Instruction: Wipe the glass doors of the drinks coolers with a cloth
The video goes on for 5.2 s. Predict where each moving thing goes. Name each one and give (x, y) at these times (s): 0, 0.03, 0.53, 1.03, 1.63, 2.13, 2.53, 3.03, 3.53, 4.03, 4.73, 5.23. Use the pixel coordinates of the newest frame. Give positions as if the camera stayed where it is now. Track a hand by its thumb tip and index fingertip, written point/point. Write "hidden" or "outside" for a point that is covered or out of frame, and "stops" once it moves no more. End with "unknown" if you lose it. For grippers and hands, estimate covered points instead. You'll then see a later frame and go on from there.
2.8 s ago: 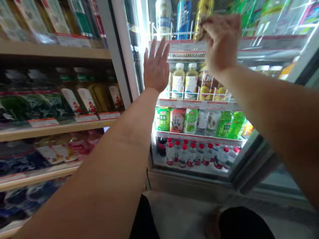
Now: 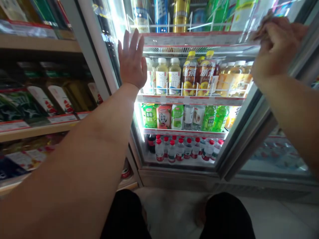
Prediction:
beige and brown patterned cloth: (269, 28) (267, 31) (261, 64) (236, 73) (191, 46) (173, 34) (175, 39) (164, 63) (161, 71) (136, 58) (154, 48) (182, 68)
left hand: (147, 59)/(143, 37) (147, 59)/(143, 37) (147, 62)/(144, 37) (147, 60)/(146, 36) (146, 60)/(146, 36) (145, 60)/(147, 37) (148, 60)/(145, 35) (153, 65)/(156, 49) (162, 83)/(169, 74) (139, 62)/(147, 54) (160, 57)/(169, 50) (183, 72)/(193, 71)
right hand: (254, 46)/(242, 44) (254, 48)/(242, 45) (251, 75)/(250, 61) (228, 76)/(223, 64) (185, 57)/(178, 51) (164, 41)/(159, 36) (165, 46)/(160, 41) (171, 67)/(162, 34) (205, 66)/(213, 36) (207, 64)/(214, 39) (213, 62)/(214, 41) (214, 62)/(214, 41)

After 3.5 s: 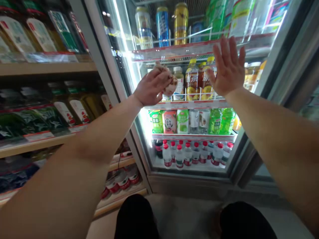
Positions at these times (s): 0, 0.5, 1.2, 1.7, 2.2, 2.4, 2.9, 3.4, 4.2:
beige and brown patterned cloth: (165, 80) (142, 71) (157, 61) (185, 76) (186, 57) (187, 66) (207, 64) (195, 70) (231, 52)
left hand: (166, 91)/(172, 82) (144, 74)/(152, 66) (163, 68)/(171, 61) (185, 79)/(195, 77) (189, 72)/(200, 70) (189, 74)/(200, 71) (192, 68)/(209, 41) (166, 72)/(173, 51) (150, 73)/(148, 56)
right hand: (206, 72)/(211, 45) (208, 70)/(212, 47) (213, 68)/(212, 49) (214, 67)/(213, 49) (215, 67)/(212, 50) (216, 68)/(213, 50) (213, 66)/(208, 51) (191, 87)/(186, 76) (221, 65)/(222, 48)

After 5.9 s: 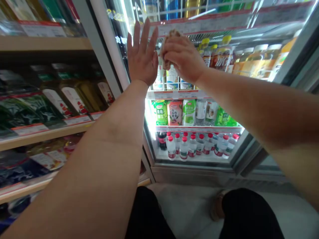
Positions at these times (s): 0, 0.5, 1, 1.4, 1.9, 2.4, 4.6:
beige and brown patterned cloth: (170, 46) (183, 8) (184, 29) (193, 33) (202, 47) (249, 5) (246, 3)
right hand: (162, 58)/(160, 65) (173, 29)/(168, 40) (174, 42)/(164, 48) (182, 46)/(174, 47) (193, 58)/(186, 61) (225, 28)/(216, 41) (228, 26)/(218, 13)

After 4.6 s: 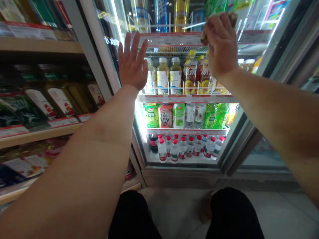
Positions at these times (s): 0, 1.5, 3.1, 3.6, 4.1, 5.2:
beige and brown patterned cloth: (219, 28) (178, 71) (123, 44) (140, 35) (156, 49) (175, 49)
left hand: (147, 63)/(146, 41) (178, 82)/(190, 75) (136, 69)/(132, 48) (146, 54)/(152, 40) (161, 64)/(173, 53) (182, 70)/(189, 64)
right hand: (207, 44)/(199, 33) (220, 74)/(227, 49) (221, 77)/(229, 55) stops

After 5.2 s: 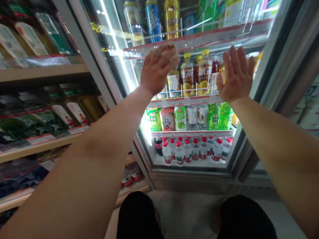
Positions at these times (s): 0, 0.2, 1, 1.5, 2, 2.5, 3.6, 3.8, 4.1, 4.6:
beige and brown patterned cloth: (165, 56) (176, 86) (159, 93) (158, 90) (154, 80) (144, 62) (175, 86) (173, 91) (173, 96) (168, 81)
left hand: (174, 75)/(181, 68) (176, 92)/(184, 85) (160, 97)/(170, 93) (159, 100)/(167, 93) (162, 98)/(169, 88) (161, 86)/(166, 70) (178, 95)/(179, 78) (156, 97)/(156, 79) (143, 86)/(140, 67) (143, 86)/(141, 67)
right hand: (217, 76)/(222, 53) (216, 77)/(223, 54) (216, 78)/(223, 54) (216, 78)/(223, 54) (216, 77)/(224, 54) (217, 76)/(224, 54) (179, 94)/(166, 75) (177, 97)/(166, 88) (171, 103)/(167, 97) (164, 90)/(157, 80)

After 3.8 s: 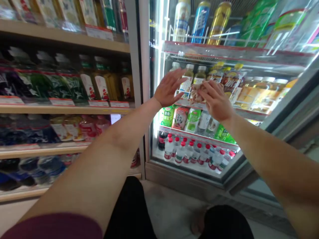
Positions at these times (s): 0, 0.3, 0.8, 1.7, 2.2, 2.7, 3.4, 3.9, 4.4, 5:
beige and brown patterned cloth: (200, 93) (199, 97) (200, 83) (201, 75) (202, 72) (198, 79) (215, 67) (217, 76) (211, 87) (202, 74)
left hand: (185, 93)/(190, 77) (173, 80)/(178, 62) (173, 80)/(178, 62) (175, 80)/(175, 62) (173, 82)/(177, 62) (174, 81)/(176, 62) (175, 81)/(176, 63) (174, 81)/(174, 63) (175, 81)/(175, 63) (174, 82)/(177, 61)
right hand: (203, 99)/(195, 88) (194, 103)/(192, 97) (193, 90)/(189, 78) (194, 84)/(187, 78) (191, 84)/(186, 77) (189, 85)/(183, 79) (200, 80)/(195, 72) (208, 85)/(201, 75) (206, 90)/(199, 82) (191, 86)/(185, 79)

